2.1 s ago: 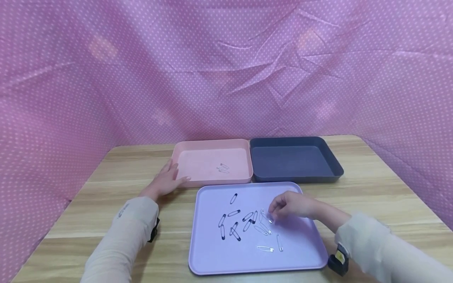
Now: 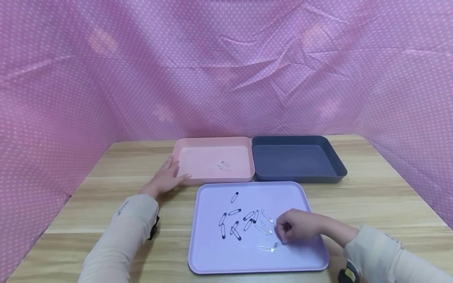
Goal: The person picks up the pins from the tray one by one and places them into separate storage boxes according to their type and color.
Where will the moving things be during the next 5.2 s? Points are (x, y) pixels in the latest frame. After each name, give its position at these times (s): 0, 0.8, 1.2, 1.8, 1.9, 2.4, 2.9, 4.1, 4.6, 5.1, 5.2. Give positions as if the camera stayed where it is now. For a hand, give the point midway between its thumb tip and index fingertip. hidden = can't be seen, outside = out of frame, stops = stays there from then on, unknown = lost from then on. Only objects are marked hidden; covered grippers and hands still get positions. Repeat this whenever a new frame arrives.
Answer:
silver safety pin: (279, 243) (266, 210) (259, 199) (247, 174) (245, 171) (233, 167) (227, 164) stops
right hand: (281, 239) (268, 212) (261, 199) (247, 177) (245, 174) (234, 169) (229, 163) (231, 163) (229, 160) (236, 163) (238, 164)

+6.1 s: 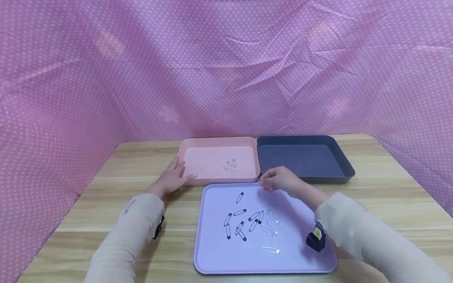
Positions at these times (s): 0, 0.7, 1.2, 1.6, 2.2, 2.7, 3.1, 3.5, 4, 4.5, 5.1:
silver safety pin: (273, 217) (273, 217) (273, 217) (272, 217) (272, 214) (272, 212) (270, 206) (267, 200) (259, 188) (251, 172) (239, 167)
right hand: (258, 183) (267, 202) (271, 213) (271, 218) (273, 216) (272, 214) (270, 208) (267, 200) (257, 186) (249, 172) (237, 164)

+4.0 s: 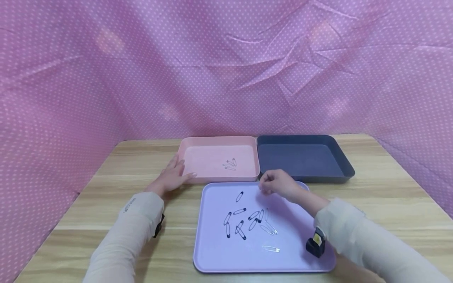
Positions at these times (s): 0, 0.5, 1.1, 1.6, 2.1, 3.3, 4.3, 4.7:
silver safety pin: (260, 188) (251, 172) (240, 166) (235, 164) stops
right hand: (257, 186) (249, 171) (237, 164) (233, 165) (232, 166) (235, 162) (252, 175) (258, 188)

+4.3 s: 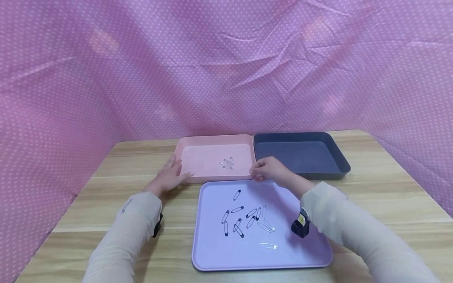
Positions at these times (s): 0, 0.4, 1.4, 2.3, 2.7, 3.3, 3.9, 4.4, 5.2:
silver safety pin: (264, 213) (264, 213) (264, 213) (262, 211) (263, 213) (262, 196) (251, 174) (245, 167) (234, 162)
right hand: (248, 173) (254, 185) (262, 204) (264, 209) (266, 208) (261, 193) (250, 172) (244, 163) (233, 158)

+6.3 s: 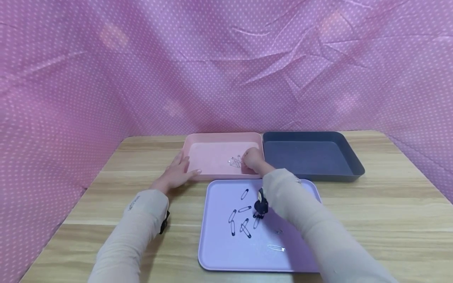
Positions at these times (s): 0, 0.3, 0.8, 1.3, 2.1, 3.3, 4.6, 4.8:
right hand: (240, 160) (241, 159) (246, 156) (254, 162) (263, 184) (274, 223) (279, 224) (280, 222)

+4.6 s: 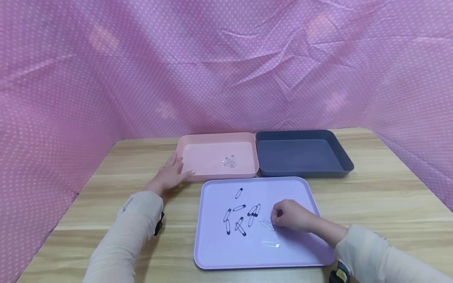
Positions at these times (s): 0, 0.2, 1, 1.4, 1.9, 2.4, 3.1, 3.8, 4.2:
silver safety pin: (270, 222) (270, 219) (255, 193) (248, 180) (237, 164) (229, 158) (224, 157) (217, 158) (216, 159)
right hand: (272, 221) (272, 219) (257, 195) (247, 182) (237, 165) (230, 157) (226, 157) (219, 158) (218, 158)

